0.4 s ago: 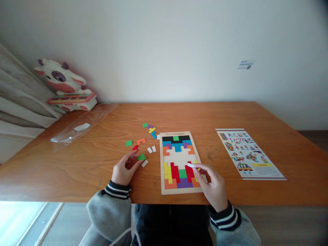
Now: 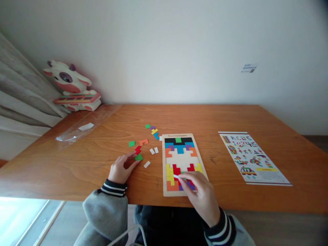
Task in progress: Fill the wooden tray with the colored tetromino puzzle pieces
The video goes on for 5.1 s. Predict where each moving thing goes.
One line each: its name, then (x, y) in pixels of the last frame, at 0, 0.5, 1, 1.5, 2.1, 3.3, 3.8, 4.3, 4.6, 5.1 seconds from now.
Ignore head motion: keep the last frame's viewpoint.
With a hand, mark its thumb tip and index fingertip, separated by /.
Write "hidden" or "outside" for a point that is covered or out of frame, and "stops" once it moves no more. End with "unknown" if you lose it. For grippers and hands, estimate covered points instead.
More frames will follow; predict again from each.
white rectangular puzzle piece: (177, 176) (152, 169) stops
green square puzzle piece: (138, 158) (136, 159) (132, 141) (132, 144) (133, 144) (174, 152) (183, 157) (176, 152) stops
green square puzzle piece: (132, 143) (132, 143) (132, 143) (132, 146) (133, 146) (174, 155) (183, 160) (180, 158) (182, 158) (183, 159)
green square puzzle piece: (148, 126) (148, 126) (148, 127) (146, 130) (184, 157) (183, 167) stops
left hand: (139, 160)/(136, 154) (137, 164)/(137, 158) (131, 143)/(131, 138) (132, 147)/(132, 140) (133, 148)/(133, 144) (174, 157)/(174, 152) (183, 163)/(183, 158) (176, 156)/(175, 153) stops
right hand: (182, 179)/(179, 177) (152, 165)/(151, 167) (148, 130)/(145, 126) (145, 132)/(143, 129) (185, 154)/(185, 154) (181, 163)/(180, 162) (186, 155)/(183, 152) (182, 162)/(180, 157) (183, 166)/(178, 162) (183, 167)/(177, 163)

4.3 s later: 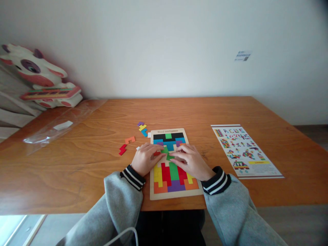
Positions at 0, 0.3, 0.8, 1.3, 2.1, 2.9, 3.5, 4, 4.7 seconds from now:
green square puzzle piece: (165, 150) (165, 150) (163, 150) (165, 154) (150, 151) (128, 157) stops
left hand: (165, 155)/(164, 151) (165, 155)/(164, 153) (162, 154)/(162, 153) (165, 158)/(164, 156) (149, 156)/(150, 153) (128, 160)/(130, 155) (128, 161)/(130, 157) (133, 167)/(135, 162) (133, 141)/(131, 137)
right hand: (171, 161)/(169, 156) (172, 165)/(166, 161) (172, 166)/(165, 162) (177, 167)/(168, 162) (178, 164)/(172, 162) (181, 161)/(177, 160) (191, 159)/(187, 156) (192, 165)/(187, 161) (192, 164)/(188, 161)

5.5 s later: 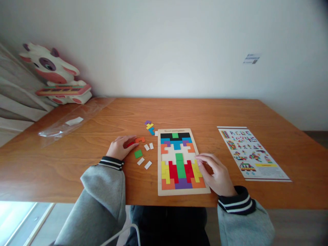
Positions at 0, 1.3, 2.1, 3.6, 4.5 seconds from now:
orange L-shaped puzzle piece: (140, 139) (171, 152) (169, 150) (169, 159) (169, 159)
left hand: (139, 143)/(136, 138) (168, 157)/(167, 152) (166, 155)/(165, 152) (158, 159)/(162, 156) (139, 154)/(139, 147)
right hand: (200, 163)/(195, 159) (201, 162)/(197, 156) (201, 161)/(197, 156) (201, 161)/(197, 157) (172, 179)/(169, 165)

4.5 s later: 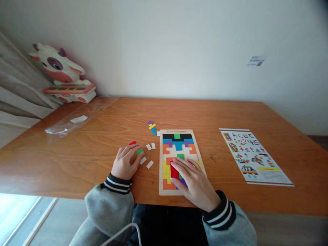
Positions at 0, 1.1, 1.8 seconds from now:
purple T-shaped puzzle piece: (151, 123) (140, 135) (166, 156)
left hand: (141, 153)/(142, 147) (139, 137)/(140, 136) (165, 162)/(167, 158)
right hand: (173, 179)/(170, 165) (205, 167)/(202, 162) (206, 166)/(203, 161)

